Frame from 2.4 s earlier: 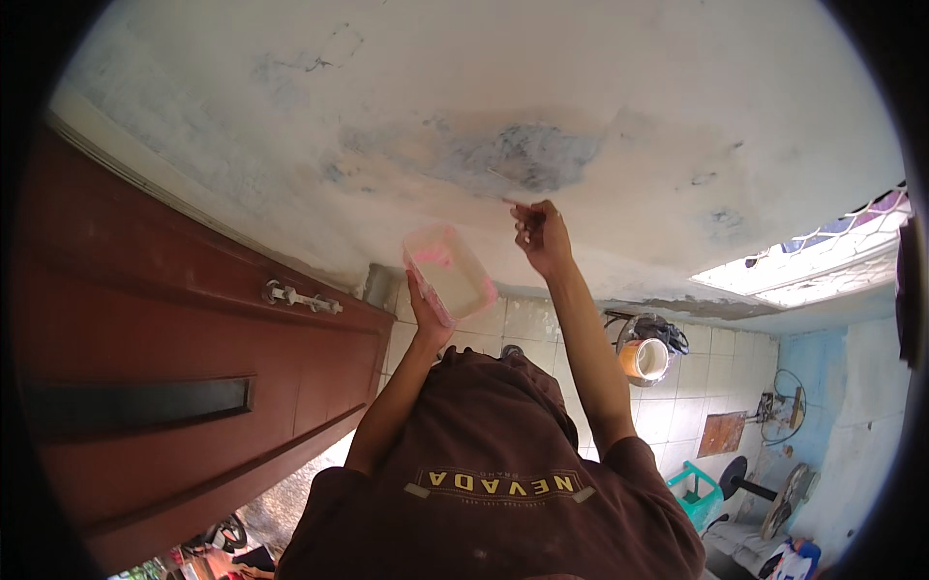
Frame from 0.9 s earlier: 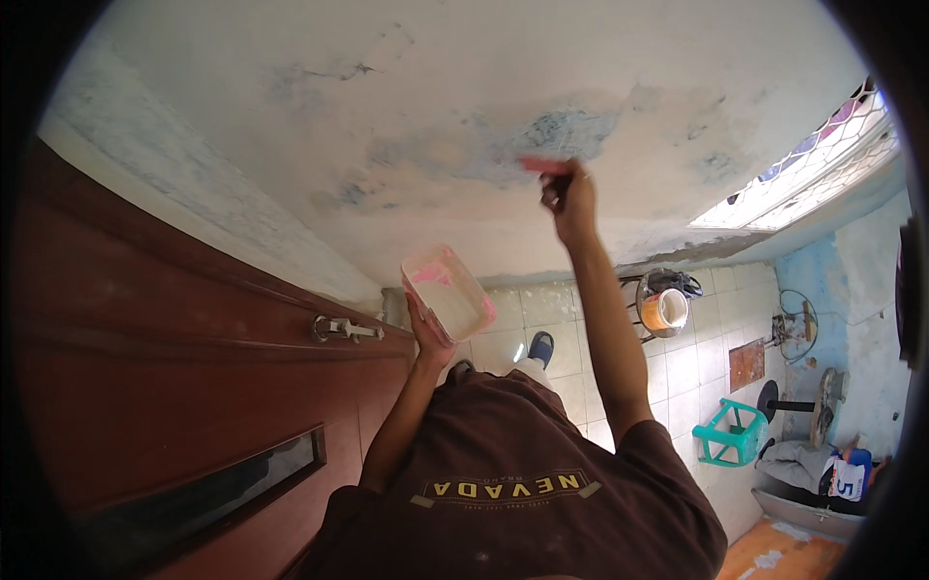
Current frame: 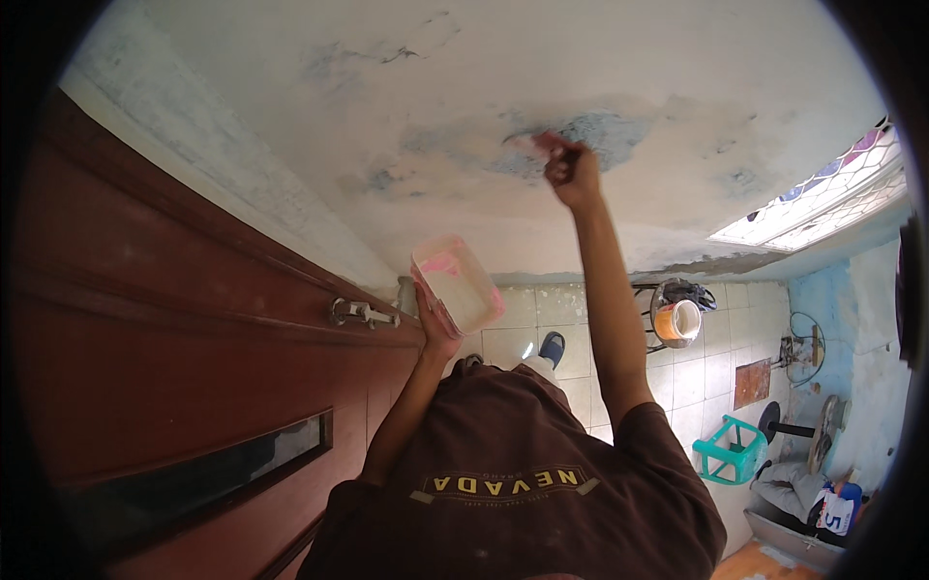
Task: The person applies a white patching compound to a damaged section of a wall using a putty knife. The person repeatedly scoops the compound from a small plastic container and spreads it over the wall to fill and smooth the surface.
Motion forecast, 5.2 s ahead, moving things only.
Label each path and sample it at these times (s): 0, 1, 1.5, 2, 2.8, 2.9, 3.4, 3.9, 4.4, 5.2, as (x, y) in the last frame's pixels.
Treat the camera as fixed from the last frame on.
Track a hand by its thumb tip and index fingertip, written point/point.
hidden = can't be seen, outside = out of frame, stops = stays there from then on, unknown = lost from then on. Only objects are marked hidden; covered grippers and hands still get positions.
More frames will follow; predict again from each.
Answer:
pink plastic container: (457, 286) (466, 280) (475, 289) (480, 294) (470, 300) (469, 299) (470, 289) (466, 288) (461, 285) (473, 274)
red plastic putty knife: (543, 141) (520, 237) (525, 279) (496, 298) (504, 297) (515, 296) (527, 245) (558, 148) (541, 161) (544, 211)
left hand: (415, 285)/(442, 266) (423, 280)/(457, 267) (446, 274)/(487, 260) (449, 285)/(491, 268) (441, 290)/(482, 274) (439, 288)/(482, 273) (431, 285)/(461, 270) (421, 286)/(446, 267) (419, 280)/(445, 261) (432, 272)/(456, 254)
right hand: (568, 146)/(547, 138) (545, 239)/(541, 251) (540, 276)/(544, 275) (505, 287)/(509, 282) (516, 286)/(518, 282) (533, 285)/(528, 286) (542, 238)/(533, 239) (580, 156)/(563, 157) (563, 167)/(553, 166) (559, 212)/(546, 211)

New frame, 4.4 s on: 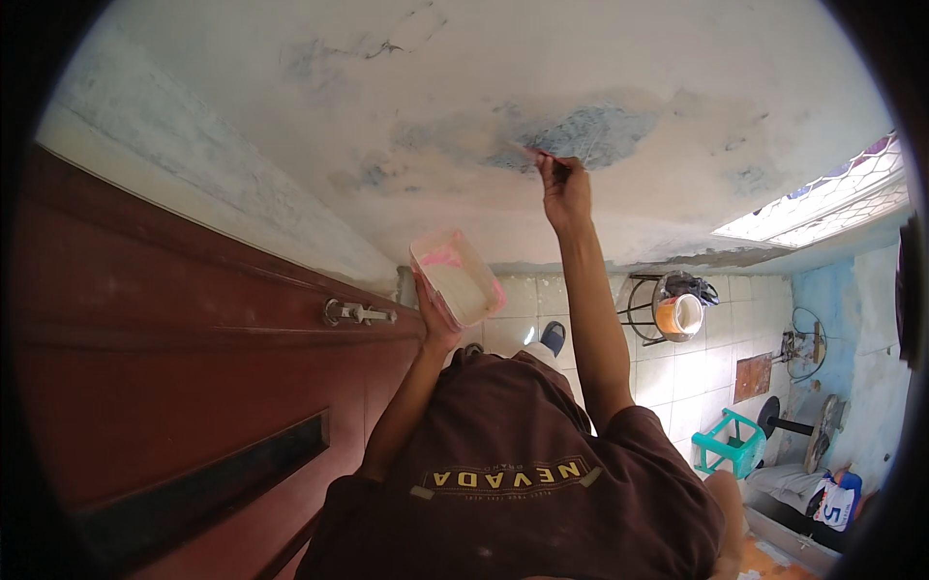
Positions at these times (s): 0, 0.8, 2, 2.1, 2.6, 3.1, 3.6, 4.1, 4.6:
pink plastic container: (457, 281) (470, 271) (494, 267) (499, 266) (486, 270) (508, 276) (513, 276) (519, 270) (510, 274)
red plastic putty knife: (540, 155) (544, 206) (538, 214) (543, 205) (548, 213) (622, 158) (601, 143) (588, 191) (573, 195)
left hand: (415, 277)/(441, 256) (428, 269)/(452, 249) (454, 268)/(474, 246) (457, 266)/(478, 245) (448, 271)/(470, 249) (467, 272)/(486, 252) stops
right hand: (563, 161)/(553, 160) (559, 207)/(545, 206) (551, 208)/(538, 211) (556, 201)/(544, 202) (575, 204)/(560, 210) (651, 164)/(629, 165) (636, 150)/(618, 150) (611, 182)/(594, 187) (609, 188)/(592, 195)

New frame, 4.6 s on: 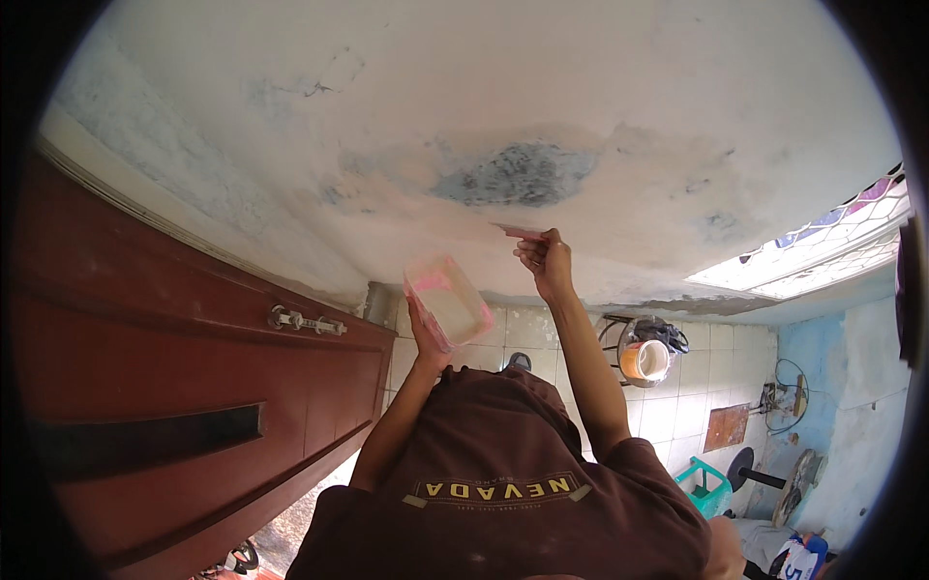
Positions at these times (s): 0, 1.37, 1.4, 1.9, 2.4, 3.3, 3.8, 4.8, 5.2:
pink plastic container: (449, 303) (435, 299) (433, 299) (428, 302) (451, 309) (481, 308) (473, 314) (440, 312) (437, 301)
red plastic putty knife: (520, 232) (504, 250) (505, 248) (534, 221) (586, 187) (654, 158) (528, 229) (563, 151) (492, 224)
left hand: (411, 296)/(436, 277) (393, 295)/(419, 275) (393, 294)/(418, 274) (386, 299)/(413, 280) (412, 301)/(440, 281) (441, 303)/(464, 283) (431, 311)/(454, 291) (398, 310)/(427, 289) (393, 298)/(420, 278)
right hand: (559, 228)/(540, 233) (525, 244)/(512, 253) (529, 238)/(516, 245) (566, 220)/(551, 235) (615, 195)/(614, 207) (676, 189)/(669, 194) (546, 230)/(535, 238) (593, 167)/(591, 179) (510, 224)/(512, 230)

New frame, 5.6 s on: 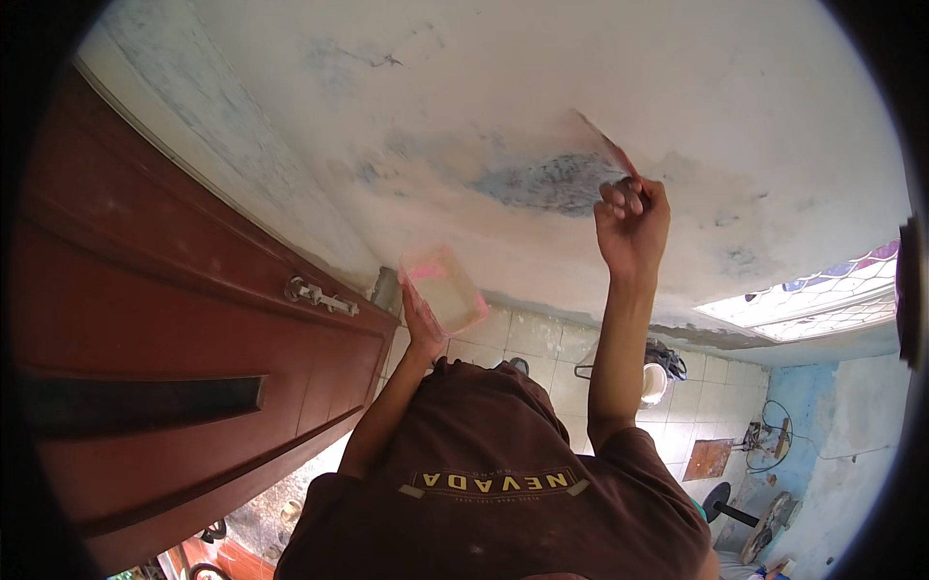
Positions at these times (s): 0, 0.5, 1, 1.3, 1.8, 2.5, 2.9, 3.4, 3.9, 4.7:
pink plastic container: (444, 291) (426, 291) (417, 289) (417, 288) (433, 284) (494, 293) (522, 308) (540, 316) (517, 324) (493, 343)
red plastic putty knife: (610, 148) (526, 175) (470, 220) (578, 144) (521, 195) (574, 226) (604, 238) (695, 180) (559, 223) (548, 221)
left hand: (404, 282)/(437, 263) (384, 284)/(415, 266) (376, 285)/(406, 267) (376, 280)/(411, 263) (389, 276)/(426, 258) (455, 278)/(481, 266) (493, 288)/(522, 279) (506, 306)/(531, 290) (483, 321)/(504, 299) (458, 349)/(477, 324)
right hand: (634, 179)/(632, 194) (561, 181)/(556, 189) (497, 218)/(496, 226) (604, 172)/(605, 175) (549, 201)/(546, 203) (600, 235)/(596, 242) (624, 244)/(619, 251) (713, 214)/(712, 225) (583, 226)/(576, 232) (564, 224)/(556, 232)

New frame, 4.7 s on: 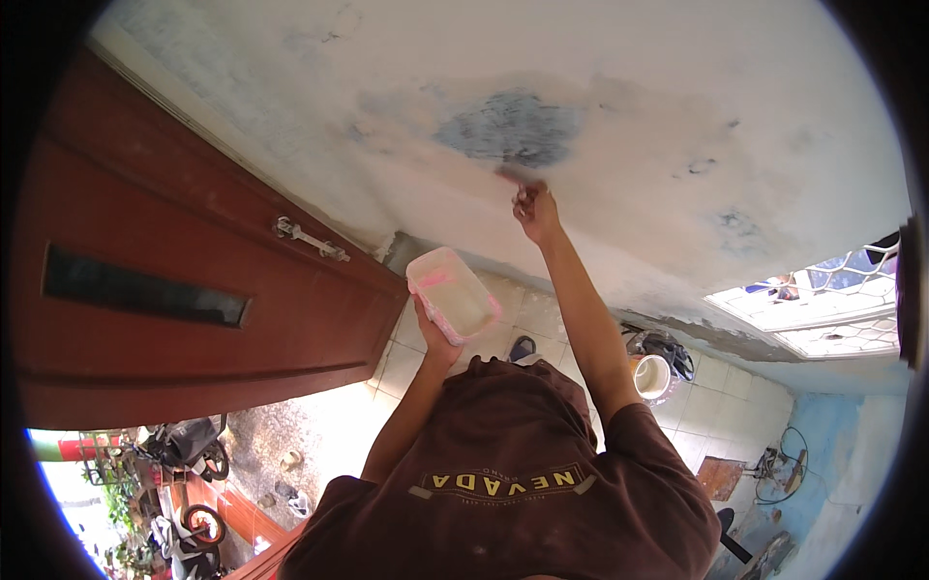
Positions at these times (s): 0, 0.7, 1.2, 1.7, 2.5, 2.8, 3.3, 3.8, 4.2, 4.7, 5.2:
pink plastic container: (454, 296) (429, 273) (415, 330) (418, 339) (434, 351) (431, 347) (435, 344) (430, 349) (427, 348) (405, 317) (400, 318)
red plastic putty knife: (517, 177) (472, 278) (435, 341) (440, 336) (450, 341) (452, 330) (454, 317) (470, 290) (496, 266) (454, 326) (437, 310)
left hand: (416, 295)/(442, 276) (385, 255)/(426, 245) (384, 308)/(426, 305) (380, 314)/(424, 312) (407, 314)/(443, 322) (403, 314)/(440, 321) (405, 313)/(439, 314) (400, 316)/(433, 319) (392, 314)/(427, 317) (369, 293)/(410, 292) (364, 296)/(403, 293)
right hand: (535, 180)/(525, 188) (497, 291)/(490, 286) (461, 342)/(467, 324) (452, 354)/(453, 352) (472, 333)/(478, 319) (475, 314)/(479, 310) (477, 303)/(481, 302) (493, 286)/(497, 286) (514, 281)/(530, 274) (470, 330)/(464, 313) (457, 327)/(453, 322)

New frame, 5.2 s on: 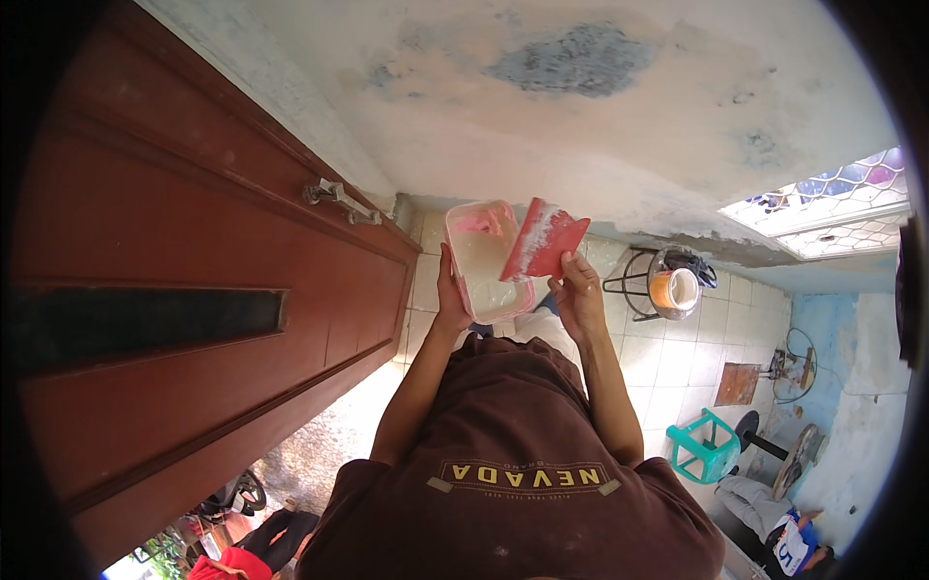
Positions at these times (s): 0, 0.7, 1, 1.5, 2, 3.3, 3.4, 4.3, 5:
pink plastic container: (488, 262) (509, 281) (512, 278) (518, 280) (527, 285) (507, 269) (507, 270) (496, 245) (480, 234)
red plastic putty knife: (543, 242) (547, 234) (549, 229) (554, 210) (585, 175) (532, 226) (532, 226) (559, 124) (585, 60)
left hand: (442, 246)/(483, 236) (469, 248)/(507, 252) (472, 249)/(502, 244) (480, 252)/(503, 248) (486, 255)/(512, 252) (472, 244)/(505, 233) (472, 244)/(506, 233) (455, 227)/(481, 211) (440, 223)/(466, 204)
right hand: (570, 255)/(563, 252) (560, 208)/(564, 209) (562, 203)/(568, 205) (578, 188)/(579, 198) (613, 174)/(607, 183) (550, 240)/(561, 229) (549, 240)/(560, 229) (592, 132)/(572, 127) (603, 64)/(588, 62)

